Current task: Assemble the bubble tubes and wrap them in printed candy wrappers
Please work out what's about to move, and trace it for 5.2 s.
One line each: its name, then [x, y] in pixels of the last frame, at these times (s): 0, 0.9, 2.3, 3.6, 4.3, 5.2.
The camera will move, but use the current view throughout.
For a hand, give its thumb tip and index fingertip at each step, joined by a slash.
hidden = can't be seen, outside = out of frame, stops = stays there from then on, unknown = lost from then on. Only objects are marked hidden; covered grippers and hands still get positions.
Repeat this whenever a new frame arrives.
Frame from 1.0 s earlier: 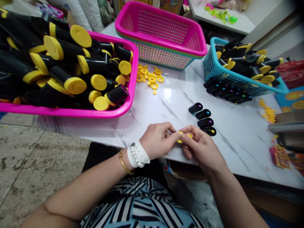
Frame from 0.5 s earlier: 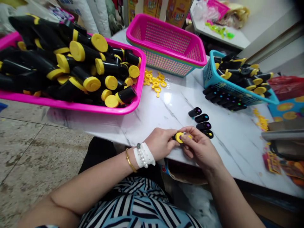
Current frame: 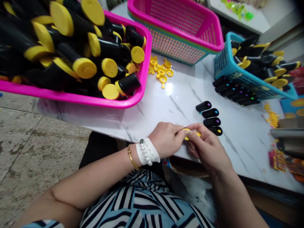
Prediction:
black tube: [180, 133] [181, 135] hidden [121, 16] stops
black tube with purple tip: [203, 106] [203, 106] [203, 106] [181, 133] [182, 135] [182, 109]
yellow flip cap: [187, 134] [186, 135] hidden [124, 32] stops
yellow flip cap: hidden hidden [164, 104] [187, 133] [185, 135] [190, 112]
left hand: [189, 131]/[188, 141] [187, 142]/[188, 140] [160, 132]/[165, 129] [187, 138]/[182, 136] [186, 142]/[187, 133] [176, 145]/[176, 118]
right hand: [188, 129]/[187, 131] [186, 134]/[186, 129] [166, 107]/[165, 106] [190, 130]/[191, 132] [194, 132]/[190, 134] [173, 116]/[183, 110]

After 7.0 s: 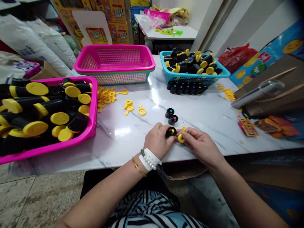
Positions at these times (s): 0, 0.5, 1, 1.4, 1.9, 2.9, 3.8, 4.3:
black tube with yellow tip: [171, 132] [156, 149] [156, 149] [155, 149] [155, 152] [146, 145] hidden hidden
yellow flip cap: [181, 137] [157, 147] [159, 148] [157, 147] [158, 150] [151, 141] hidden hidden
yellow flip cap: [142, 111] [142, 111] [142, 111] [142, 111] [142, 111] [142, 111] [163, 151] [179, 127]
left hand: [174, 138]/[171, 130] [160, 153]/[159, 149] [161, 152]/[159, 152] [159, 147]/[159, 150] [162, 154]/[163, 153] [159, 162]/[150, 138] [167, 134]/[162, 125] [173, 128]/[167, 121]
right hand: [183, 132]/[181, 136] [158, 145]/[165, 146] [158, 144]/[165, 145] [156, 143]/[162, 143] [156, 148]/[161, 144] [144, 146]/[149, 138] [162, 167]/[160, 150] [180, 124]/[176, 123]

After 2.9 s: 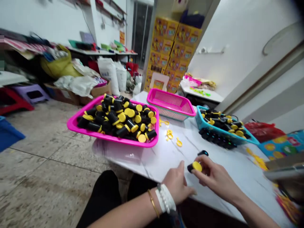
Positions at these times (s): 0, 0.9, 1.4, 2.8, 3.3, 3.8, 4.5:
black tube with pink tip: [207, 159] [207, 159] [206, 158] [197, 176] [196, 177] [195, 180] [152, 121]
yellow flip cap: [179, 143] [197, 184] [211, 168] [201, 173] [200, 175] [200, 177] [152, 125]
left hand: [196, 191]/[186, 165] [207, 167]/[201, 158] [208, 166]/[201, 157] [203, 173]/[203, 182] [205, 185]/[203, 179] [205, 188]/[199, 182] [183, 153]/[183, 143]
right hand: [191, 168]/[194, 163] [197, 199]/[198, 179] [216, 165]/[210, 163] [199, 167]/[203, 173] [205, 166]/[203, 173] [198, 173]/[199, 173] [173, 148]/[172, 142]

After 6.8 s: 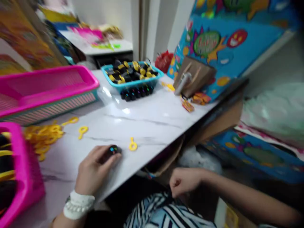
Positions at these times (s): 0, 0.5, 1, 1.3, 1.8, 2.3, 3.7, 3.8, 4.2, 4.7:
black tube with blue tip: [112, 151] [123, 149] [121, 127] [143, 107] [140, 104] stops
left hand: [119, 155]/[116, 150] [125, 152]/[119, 146] [127, 129]/[124, 127] [146, 110]/[143, 108] [142, 108]/[139, 106] [143, 107]/[140, 106] [143, 107]/[143, 104] [143, 107]/[143, 104] [144, 107]/[143, 104] [144, 107]/[142, 107]

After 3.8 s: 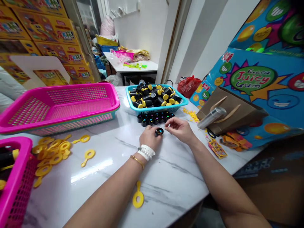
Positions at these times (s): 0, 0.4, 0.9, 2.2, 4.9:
black tube with blue tip: [159, 132] [159, 132] [158, 132] [148, 121] outside
yellow flip cap: [138, 199] [138, 199] [138, 199] [138, 199] [148, 208]
left hand: [160, 135]/[160, 130] [161, 135]/[160, 131] [161, 135]/[158, 133] [158, 126]/[151, 123] outside
right hand: [165, 127]/[166, 125] [163, 130]/[163, 130] [169, 122]/[169, 124] [169, 119]/[169, 121] [149, 209]/[149, 207]

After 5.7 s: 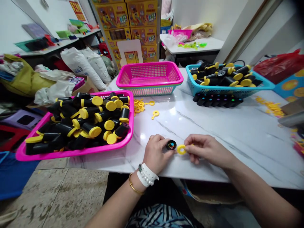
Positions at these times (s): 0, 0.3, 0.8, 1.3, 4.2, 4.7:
yellow flip cap: [181, 149] [174, 145] [174, 142] [174, 145] hidden hidden
pile of yellow flip caps: [139, 106] [139, 106] [139, 106] [139, 106] [143, 120] [154, 121]
pink basket of capped tubes: [83, 125] [83, 125] [83, 125] [83, 125] hidden [92, 114]
left hand: [173, 150]/[173, 144] [175, 149]/[174, 146] [172, 139]/[175, 152] [175, 152]/[178, 145] unknown
right hand: [183, 148]/[184, 150] [172, 142]/[177, 142] [172, 140]/[177, 142] [180, 138]/[178, 142] [140, 118]/[140, 116] [153, 112]/[150, 109]

